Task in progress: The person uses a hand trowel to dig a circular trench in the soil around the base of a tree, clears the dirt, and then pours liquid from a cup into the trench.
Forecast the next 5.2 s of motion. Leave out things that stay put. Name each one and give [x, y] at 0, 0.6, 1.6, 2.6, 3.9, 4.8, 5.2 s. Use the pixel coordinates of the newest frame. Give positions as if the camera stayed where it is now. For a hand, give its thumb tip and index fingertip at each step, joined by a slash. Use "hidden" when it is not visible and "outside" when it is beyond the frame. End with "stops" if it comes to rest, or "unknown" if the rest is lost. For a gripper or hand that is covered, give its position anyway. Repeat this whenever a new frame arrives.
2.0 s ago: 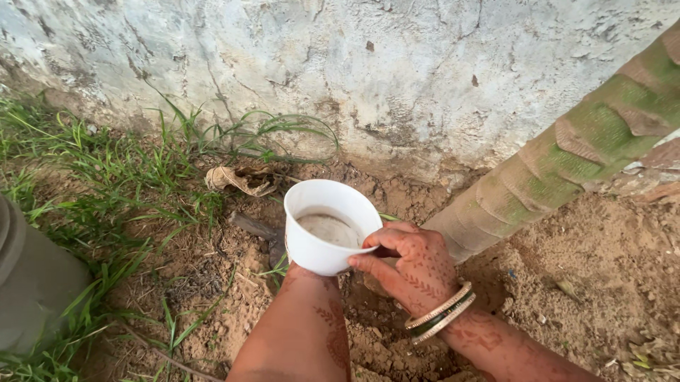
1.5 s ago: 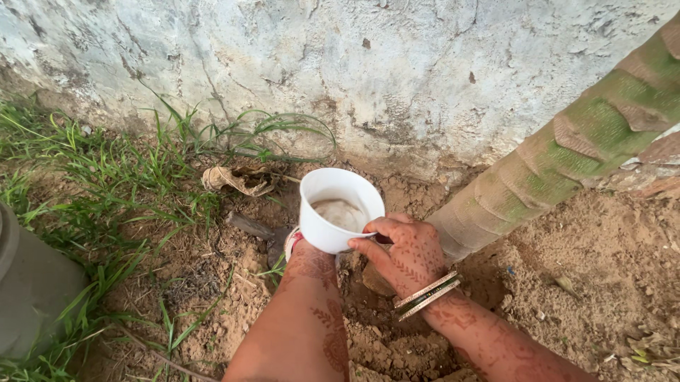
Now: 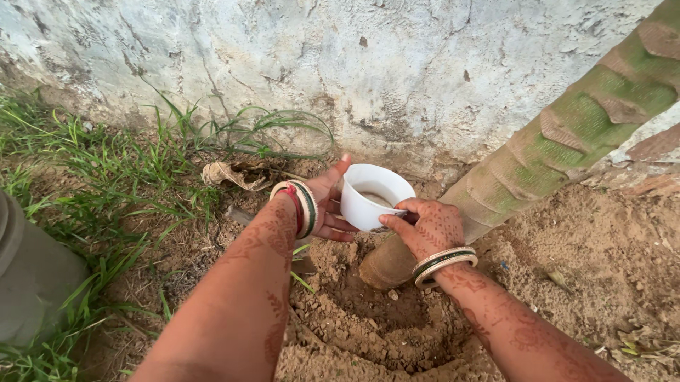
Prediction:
white plastic cup: [376, 197] [366, 192] [360, 204] [369, 184] [370, 210] [367, 189] [387, 200]
left hand: [344, 154]/[356, 200] [359, 182]/[342, 191] [361, 206]/[336, 195] [380, 188]/[346, 183] [376, 210]/[347, 193] [375, 199]/[339, 163] [392, 206]/[360, 171]
right hand: [382, 219]/[394, 212] [398, 223]/[407, 188] [414, 220]/[416, 211] [412, 219]/[416, 210] [403, 227]/[406, 216] [397, 231]/[396, 223] [401, 239]/[399, 230]

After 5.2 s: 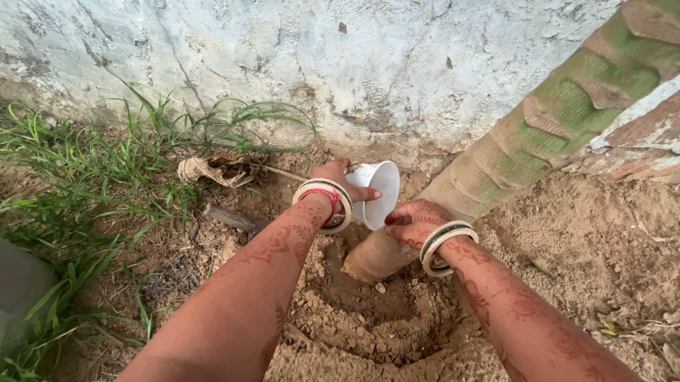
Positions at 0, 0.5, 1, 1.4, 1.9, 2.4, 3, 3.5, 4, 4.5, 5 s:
white plastic cup: [373, 194] [380, 198] [375, 193] [365, 177] [366, 175] [351, 186] [278, 168] [145, 156] outside outside [11, 240]
left hand: [378, 200]/[344, 165] [385, 208]/[356, 163] [378, 208]/[353, 156] [366, 198]/[344, 141] [363, 204]/[346, 143] [356, 181]/[313, 160] [248, 149]/[245, 162] [102, 145]/[122, 149] outside outside [8, 243]/outside
right hand: [388, 233]/[387, 225] [393, 238]/[391, 234] [391, 237]/[389, 232] [389, 238]/[387, 231] [380, 227]/[377, 214] [368, 233]/[371, 188] [285, 205]/[303, 198] [130, 192]/[156, 149] outside/[44, 121] outside outside

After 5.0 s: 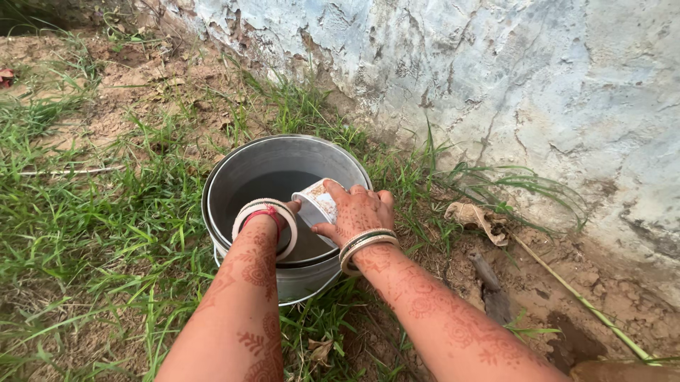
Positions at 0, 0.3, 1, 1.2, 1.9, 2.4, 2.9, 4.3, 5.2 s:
white plastic cup: [317, 205] [314, 216] [313, 201] [323, 191] [417, 205] [504, 240] [556, 273] [540, 291] [552, 258]
left hand: [299, 201]/[276, 213] [300, 210]/[293, 210] [293, 169]/[269, 182] [303, 158]/[280, 173] [396, 173]/[370, 186] [492, 211]/[460, 221] [550, 243]/[511, 248] [559, 278]/[515, 269] [569, 258]/[517, 229]
right hand: [313, 233]/[328, 183] [306, 233]/[324, 201] [337, 173]/[344, 195] [352, 160]/[340, 175] [464, 180]/[443, 191] [556, 219]/[534, 235] [619, 267]/[596, 280] [585, 330]/[578, 304] [549, 291]/[539, 277]

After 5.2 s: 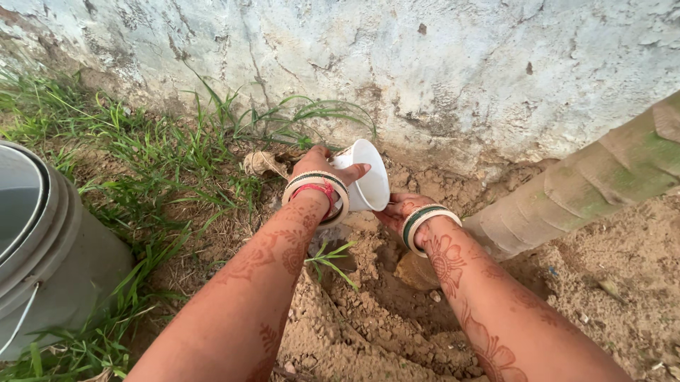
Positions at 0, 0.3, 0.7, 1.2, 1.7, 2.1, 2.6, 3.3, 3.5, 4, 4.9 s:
white plastic cup: [360, 176] [371, 178] [391, 184] [438, 206] [489, 226] [512, 229] [500, 212] [463, 178] [434, 157] [303, 123] [9, 169]
left hand: [368, 172]/[328, 159] [380, 174]/[338, 153] [403, 180]/[361, 153] [449, 203]/[406, 169] [503, 231]/[457, 180] [522, 240]/[487, 181] [495, 244]/[486, 170] [434, 212]/[470, 136] [408, 201]/[435, 120] [316, 169]/[271, 65] outside
right hand: [383, 205]/[376, 195] [394, 206]/[386, 195] [414, 214]/[402, 204] [458, 240]/[446, 231] [501, 251]/[485, 244] [514, 249]/[498, 245] [483, 242]/[469, 234] [439, 213]/[431, 188] [430, 199]/[420, 166] [324, 126]/[322, 128] outside/[13, 157]

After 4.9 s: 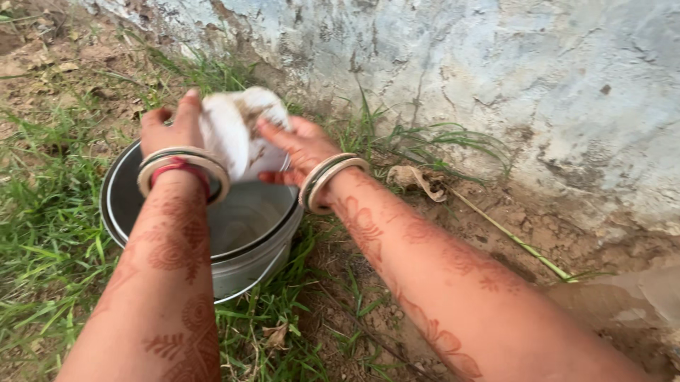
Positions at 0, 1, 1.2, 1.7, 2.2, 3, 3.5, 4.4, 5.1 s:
white plastic cup: [244, 134] [234, 196] [236, 177] [294, 125] [414, 136] [510, 200] [520, 206] [460, 205] [479, 223]
left hand: [192, 93]/[162, 111] [210, 137]/[192, 166] [211, 129]/[193, 158] [262, 71]/[259, 108] [418, 153]/[404, 122] [509, 218]/[494, 175] [519, 227]/[504, 186] [458, 229]/[451, 195] [459, 230]/[450, 192]
right hand: [260, 120]/[258, 126] [237, 209]/[240, 194] [233, 194]/[236, 178] [287, 153]/[297, 141] [416, 156]/[425, 146] [566, 212]/[554, 213] [537, 216]/[524, 210] [474, 223]/[482, 201] [491, 242]/[497, 237]

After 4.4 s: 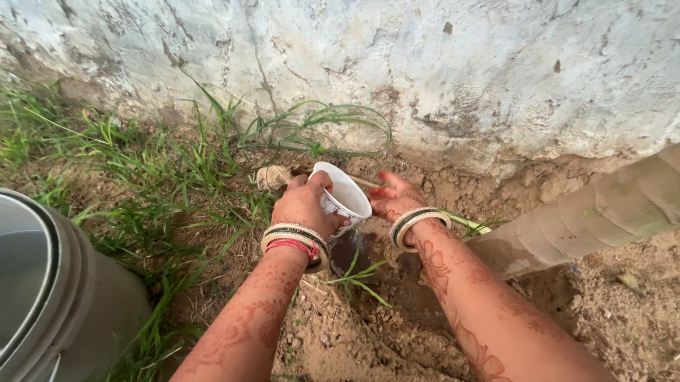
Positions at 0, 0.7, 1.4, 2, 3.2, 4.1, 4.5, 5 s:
white plastic cup: [341, 198] [378, 202] [411, 203] [421, 207] [459, 198] [469, 205] [467, 216] [516, 270]
hand trowel with wooden handle: [342, 244] [342, 244] [343, 231] [346, 238] [374, 245] [267, 242] [284, 276] [284, 276]
left hand: [345, 227]/[327, 189] [355, 220]/[338, 177] [335, 226]/[321, 213] [337, 229]/[315, 210] [319, 216]/[313, 243] [266, 229]/[243, 229] [312, 258]/[308, 262] [491, 307]/[485, 270]
right hand: [373, 205]/[379, 175] [395, 221]/[401, 211] [422, 229]/[433, 213] [439, 239]/[444, 216] [470, 226]/[482, 206] [486, 227]/[501, 206] [491, 238]/[500, 212] [556, 293]/[556, 277]

